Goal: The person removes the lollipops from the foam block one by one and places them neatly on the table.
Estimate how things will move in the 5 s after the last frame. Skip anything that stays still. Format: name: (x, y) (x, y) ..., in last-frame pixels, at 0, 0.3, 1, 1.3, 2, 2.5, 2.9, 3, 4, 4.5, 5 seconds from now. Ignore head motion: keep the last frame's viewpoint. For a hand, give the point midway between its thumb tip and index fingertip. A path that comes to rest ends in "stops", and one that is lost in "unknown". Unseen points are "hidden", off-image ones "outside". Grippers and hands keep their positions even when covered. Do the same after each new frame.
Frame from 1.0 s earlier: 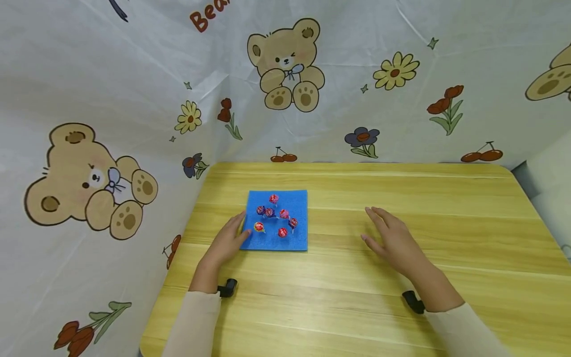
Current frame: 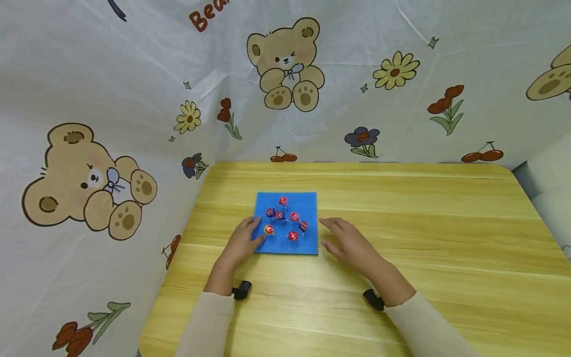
purple lollipop: (303, 226) (303, 226) (306, 225) (306, 224) (321, 213) (329, 218) (328, 221) (328, 222) (327, 227) stops
right hand: (324, 233) (318, 233) (311, 231) (311, 230) (328, 218) (335, 219) (334, 221) (334, 222) (331, 229) (332, 230) (339, 219)

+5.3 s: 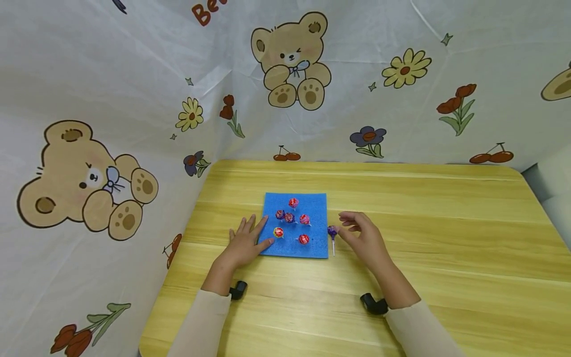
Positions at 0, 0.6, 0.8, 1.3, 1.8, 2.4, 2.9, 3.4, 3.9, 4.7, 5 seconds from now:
red lollipop: (303, 239) (303, 239) (303, 239) (303, 239) (305, 238) (315, 229) (329, 225) (339, 225) (343, 227) stops
right hand: (342, 223) (318, 236) (311, 240) (307, 242) (307, 240) (317, 232) (333, 225) (343, 224) (348, 228) (346, 230) (346, 232)

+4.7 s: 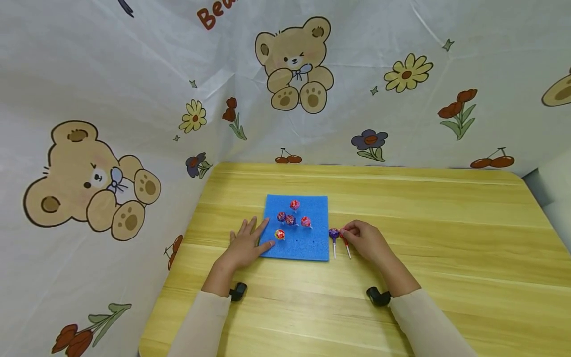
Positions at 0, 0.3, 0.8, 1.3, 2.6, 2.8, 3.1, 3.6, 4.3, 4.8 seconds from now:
right hand: (348, 233) (347, 235) (348, 235) (349, 235) (340, 228) (332, 227) (323, 225) (312, 224) (309, 224) (312, 220)

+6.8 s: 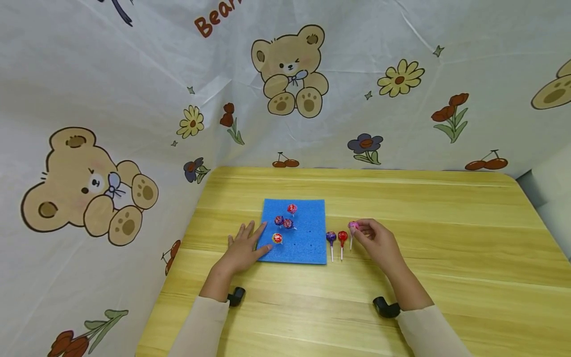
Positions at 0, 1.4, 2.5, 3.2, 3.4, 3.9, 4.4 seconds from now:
right hand: (357, 227) (357, 239) (357, 232) (346, 228) (340, 230) (318, 236) (298, 240)

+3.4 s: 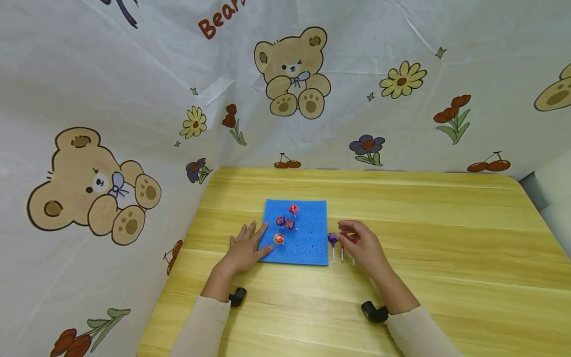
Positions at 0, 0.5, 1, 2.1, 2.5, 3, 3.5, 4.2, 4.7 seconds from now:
yellow and red lollipop: (278, 239) (278, 239) (278, 239) (278, 239) (278, 239) (279, 236) (286, 234) (310, 231) (330, 230)
right hand: (342, 231) (319, 237) (300, 240) (281, 241) (281, 242) (282, 238) (288, 237) (313, 234) (334, 233)

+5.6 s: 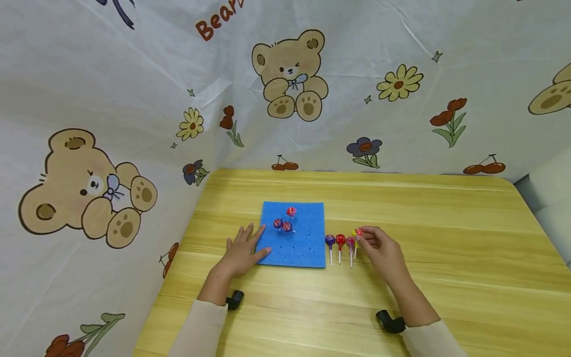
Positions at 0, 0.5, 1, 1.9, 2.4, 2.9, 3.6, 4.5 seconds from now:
right hand: (361, 234) (368, 238) (367, 242) (367, 242) (373, 235) (371, 230) (349, 233) (311, 232)

